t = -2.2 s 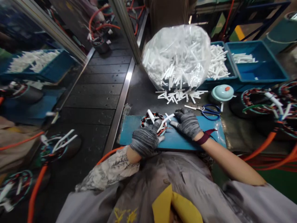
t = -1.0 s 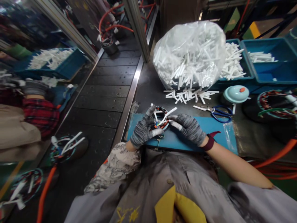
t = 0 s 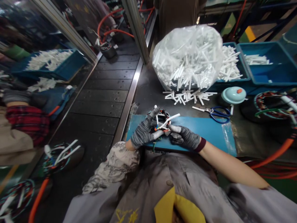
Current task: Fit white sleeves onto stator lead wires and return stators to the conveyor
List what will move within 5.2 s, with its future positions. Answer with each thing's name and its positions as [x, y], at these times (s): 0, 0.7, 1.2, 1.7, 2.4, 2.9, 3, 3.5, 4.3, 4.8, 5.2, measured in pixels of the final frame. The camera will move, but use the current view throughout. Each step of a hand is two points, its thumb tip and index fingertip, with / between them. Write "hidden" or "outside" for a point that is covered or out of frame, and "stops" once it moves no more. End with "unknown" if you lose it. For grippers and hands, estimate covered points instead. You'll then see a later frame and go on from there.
wound stator with orange cable: [161, 122] [160, 122] [159, 120] [117, 119] hidden hidden hidden [32, 129] stops
white insulating sleeve: [172, 128] [171, 128] [173, 128] [122, 120] hidden hidden hidden [39, 139] stops
left hand: [164, 131]/[162, 110] [162, 129]/[161, 110] [164, 134]/[160, 126] [118, 127]/[113, 125] unknown
right hand: [170, 124]/[173, 135] [168, 123]/[168, 139] [189, 132]/[185, 131] [190, 136]/[184, 133] [189, 137]/[183, 133] [190, 136]/[184, 133] [191, 137]/[184, 134] [189, 136]/[184, 133] [188, 133]/[184, 131] stops

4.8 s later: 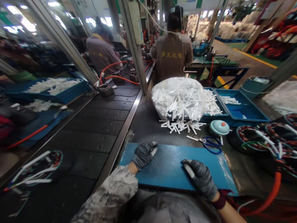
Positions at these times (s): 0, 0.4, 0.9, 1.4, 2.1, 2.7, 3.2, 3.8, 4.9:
left hand: [156, 148]/[157, 144] [156, 148]/[156, 144] [156, 148]/[157, 144] [156, 148]/[157, 144] [156, 148]/[157, 144] [156, 148]/[157, 144] [157, 148]/[158, 144] [146, 134]/[146, 127] unknown
right hand: [185, 165]/[182, 162] [186, 165]/[182, 163] [186, 165]/[182, 163] [185, 165]/[183, 162] [186, 165]/[183, 162] [186, 165]/[182, 162] [185, 172]/[180, 165] [198, 173]/[191, 168] unknown

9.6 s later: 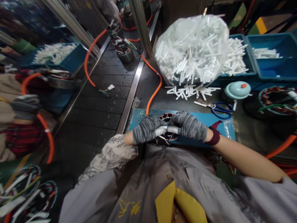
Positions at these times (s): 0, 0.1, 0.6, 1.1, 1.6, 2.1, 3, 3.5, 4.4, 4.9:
wound stator with orange cable: [167, 128] [167, 128] [171, 126] [168, 128] [163, 122] [162, 123] [163, 122] [164, 122] [163, 123] [162, 120]
white insulating sleeve: hidden hidden hidden hidden hidden [182, 114] [176, 123] [175, 122] [179, 123] [177, 113]
left hand: [165, 129]/[167, 128] [167, 129]/[167, 128] [182, 130]/[176, 125] [150, 131]/[155, 124] [170, 132]/[160, 128] [168, 131]/[164, 128] [170, 124]/[164, 127] [171, 125]/[164, 126] [167, 134]/[166, 127] [174, 127]/[168, 120]
right hand: [164, 129]/[170, 129] [165, 129]/[168, 128] [182, 125]/[178, 122] [176, 137]/[181, 128] [194, 104]/[195, 103] [185, 114]/[182, 112] [174, 122]/[179, 126] [175, 120]/[179, 126] [195, 101]/[194, 101] [194, 109]/[196, 104]

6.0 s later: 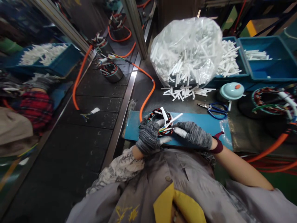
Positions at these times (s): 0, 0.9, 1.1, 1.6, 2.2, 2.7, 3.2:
wound stator with orange cable: [161, 123] [161, 123] [161, 123] [161, 123] [158, 121] [181, 138] [257, 131]
white insulating sleeve: [176, 118] [176, 118] [176, 118] [177, 118] [177, 117] [203, 131] hidden
white insulating sleeve: [177, 129] [178, 132] [179, 140] [200, 125] hidden hidden hidden
left hand: [171, 136]/[164, 123] [171, 135]/[164, 122] [171, 136]/[164, 123] [170, 135]/[165, 122] [144, 128]/[145, 114] [158, 150]/[164, 131] [164, 110]/[166, 103]
right hand: [174, 130]/[168, 131] [174, 133]/[172, 129] [176, 138]/[171, 133] [190, 117]/[193, 109] [154, 141]/[149, 124] [178, 153]/[176, 144] [250, 143]/[245, 136]

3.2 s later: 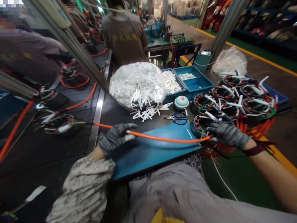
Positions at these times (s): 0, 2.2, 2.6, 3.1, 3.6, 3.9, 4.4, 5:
wound stator with orange cable: [60, 125] [54, 143] [59, 159] [101, 167] [126, 160] [122, 162] [121, 165] [121, 163]
left hand: [134, 135]/[135, 127] [82, 135]/[74, 132] [82, 150]/[74, 150] [119, 149]/[124, 134] [112, 144]/[114, 139] [110, 172]/[117, 162] [138, 150]/[140, 145] [137, 153]/[139, 153]

